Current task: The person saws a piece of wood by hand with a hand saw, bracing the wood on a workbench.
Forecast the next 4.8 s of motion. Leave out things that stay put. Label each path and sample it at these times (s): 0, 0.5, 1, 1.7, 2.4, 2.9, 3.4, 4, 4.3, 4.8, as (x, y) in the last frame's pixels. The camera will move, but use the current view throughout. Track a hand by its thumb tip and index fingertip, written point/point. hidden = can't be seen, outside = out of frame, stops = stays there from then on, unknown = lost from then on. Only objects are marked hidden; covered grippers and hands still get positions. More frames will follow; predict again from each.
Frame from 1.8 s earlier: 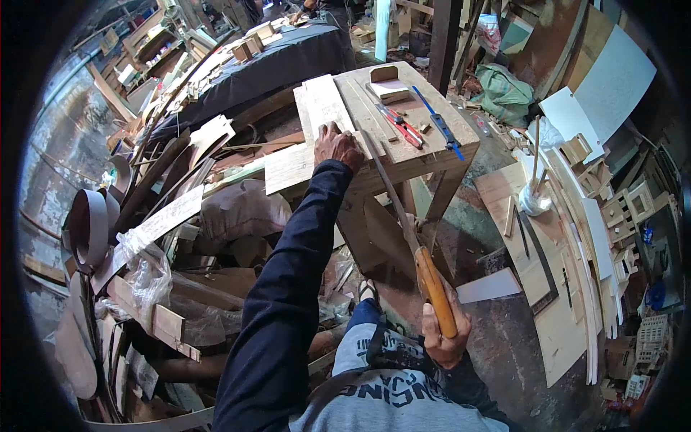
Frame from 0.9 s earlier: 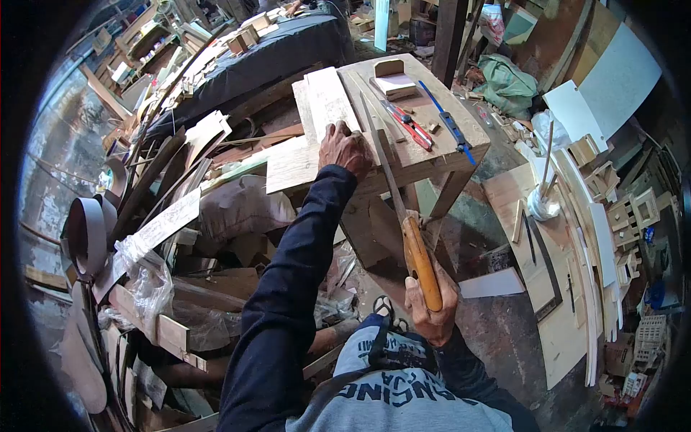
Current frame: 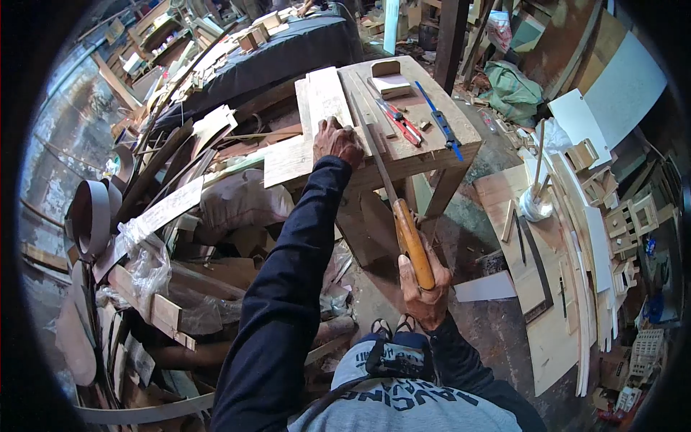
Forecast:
hand saw with orange wooden handle: (394, 198) (400, 222) (402, 227) (395, 217) (388, 197) (389, 207) (403, 232) stops
wide wooden board with cut marks: (310, 154) (311, 156) (310, 155) (310, 153) (310, 152) (309, 155) (309, 154) (330, 152) stops
pale wooden plank: (328, 99) (328, 99) (328, 99) (328, 99) (328, 99) (328, 99) (328, 99) (334, 85) (328, 87) (316, 91)
left hand: (353, 137)/(349, 136) (354, 139)/(348, 138) (353, 141)/(350, 137) (352, 138)/(348, 136) (354, 143)/(350, 137) (354, 141)/(349, 137) (354, 136)/(348, 132) (350, 106)/(317, 95) (350, 109)/(309, 92) (350, 110)/(328, 98)
right hand: (404, 259)/(417, 230) (408, 286)/(423, 260) (412, 295)/(426, 269) (407, 285)/(416, 262) (396, 262)/(405, 240) (400, 275)/(414, 252) (411, 303)/(425, 277) (416, 309)/(433, 279) stops

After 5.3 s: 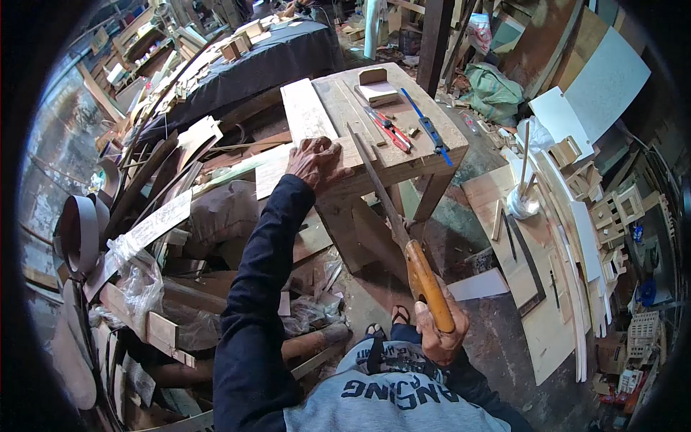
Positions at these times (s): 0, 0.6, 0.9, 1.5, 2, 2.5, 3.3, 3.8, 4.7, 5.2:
hand saw with orange wooden handle: (404, 233) (420, 224) (420, 225) (420, 238) (430, 232) (425, 231) (414, 222) (412, 225) (410, 231) (406, 222)
wide wooden board with cut marks: (308, 167) (309, 164) (310, 162) (309, 156) (299, 147) (297, 149) (312, 163) stops
left hand: (346, 172)/(336, 147) (331, 147)/(329, 141) (332, 142)/(326, 139) (336, 165)/(330, 123) (335, 153)/(337, 124) (333, 156)/(337, 127) (344, 170)/(339, 144) (350, 166)/(345, 146) stops
right hand: (422, 309)/(435, 275) (440, 304)/(450, 275) (435, 302)/(446, 274) (437, 311)/(447, 284) (450, 321)/(465, 284) (447, 319)/(456, 290) (436, 299)/(445, 267) (437, 298)/(444, 265) (433, 297)/(443, 263) (430, 284)/(438, 246)

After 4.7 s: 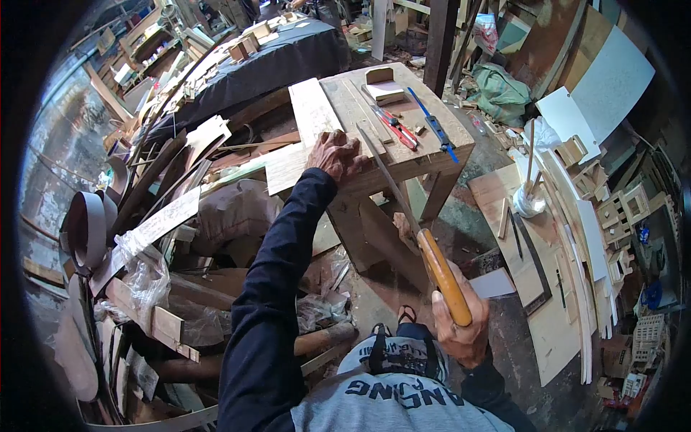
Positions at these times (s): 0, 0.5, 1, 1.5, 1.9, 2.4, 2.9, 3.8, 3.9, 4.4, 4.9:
hand saw with orange wooden handle: (416, 225) (412, 215) (406, 203) (391, 173) (396, 184) (385, 161) (382, 151) (389, 160) (388, 160) (420, 217) (412, 208)
right hand: (438, 290)/(448, 257) (435, 278)/(443, 239) (433, 270)/(439, 229) (416, 229)/(416, 198) (420, 247)/(422, 209) (405, 217)/(410, 188) (391, 197)/(401, 166) (394, 204)/(404, 173) (394, 208)/(402, 177) (440, 282)/(449, 238) (434, 275)/(441, 235)

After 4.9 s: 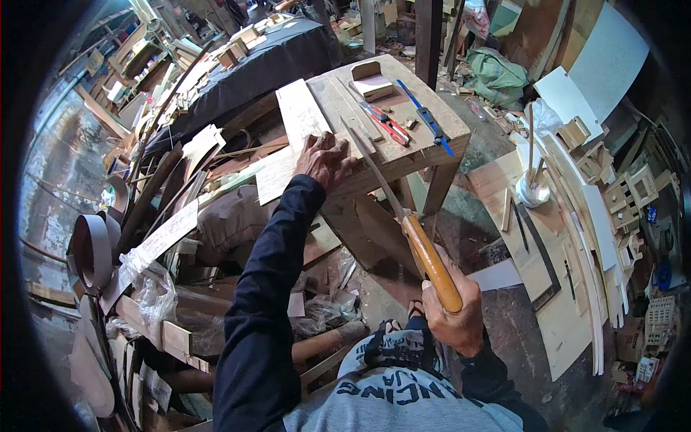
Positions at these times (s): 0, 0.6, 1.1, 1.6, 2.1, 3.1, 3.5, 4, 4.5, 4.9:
hand saw with orange wooden handle: (402, 213) (384, 178) (376, 160) (379, 159) (384, 166) (405, 221) (395, 198) (403, 212) (414, 221) (376, 158)
right hand: (429, 283)/(434, 240) (406, 239)/(408, 200) (394, 216)/(398, 177) (395, 212)/(398, 173) (404, 226)/(407, 186) (428, 287)/(435, 249) (419, 262)/(426, 226) (429, 277)/(436, 240) (437, 291)/(445, 248) (396, 213)/(398, 177)

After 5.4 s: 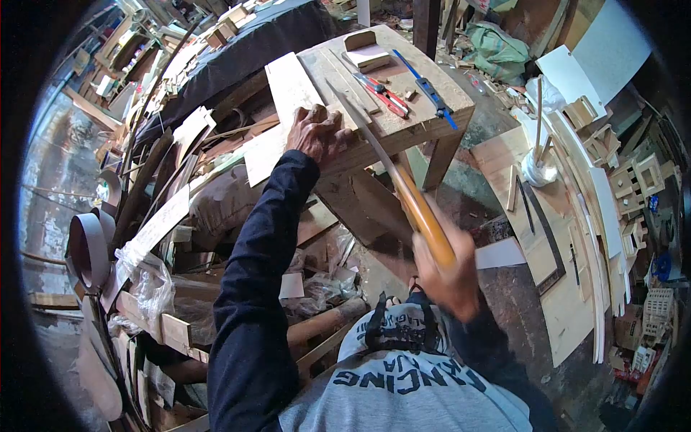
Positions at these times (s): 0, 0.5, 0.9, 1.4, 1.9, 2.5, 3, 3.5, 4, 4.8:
hand saw with orange wooden handle: (391, 168) (403, 195) (379, 152) (363, 120) (413, 201) (405, 190) (407, 194) (374, 143) (356, 118) (408, 194)
right hand: (420, 238)/(422, 200) (435, 270)/(442, 224) (409, 218)/(411, 178) (387, 174)/(388, 140) (441, 279)/(448, 237) (433, 256)/(436, 207) (437, 271)/(440, 231) (404, 208)/(405, 169) (380, 176)/(382, 139) (440, 266)/(442, 218)

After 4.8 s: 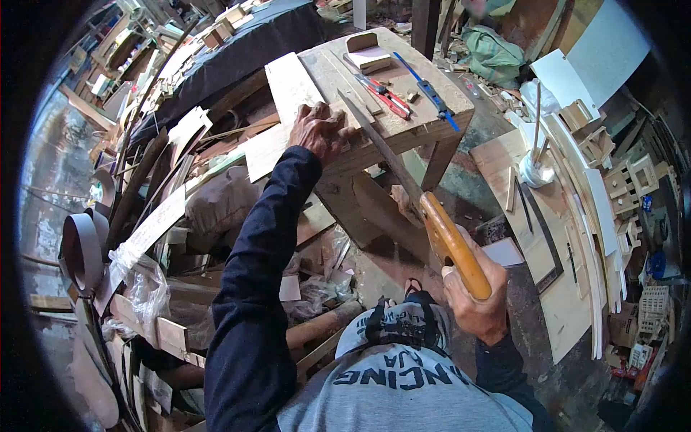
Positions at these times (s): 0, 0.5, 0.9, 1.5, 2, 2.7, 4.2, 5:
hand saw with orange wooden handle: (417, 192) (408, 184) (381, 146) (383, 159) (381, 149) (369, 129) (366, 117) (406, 207)
right hand: (449, 264)/(450, 216) (439, 259)/(444, 216) (405, 213)/(412, 176) (406, 223)/(412, 192) (405, 214)/(412, 179) (395, 193)/(396, 152) (393, 174)/(391, 141) (426, 272)/(434, 239)

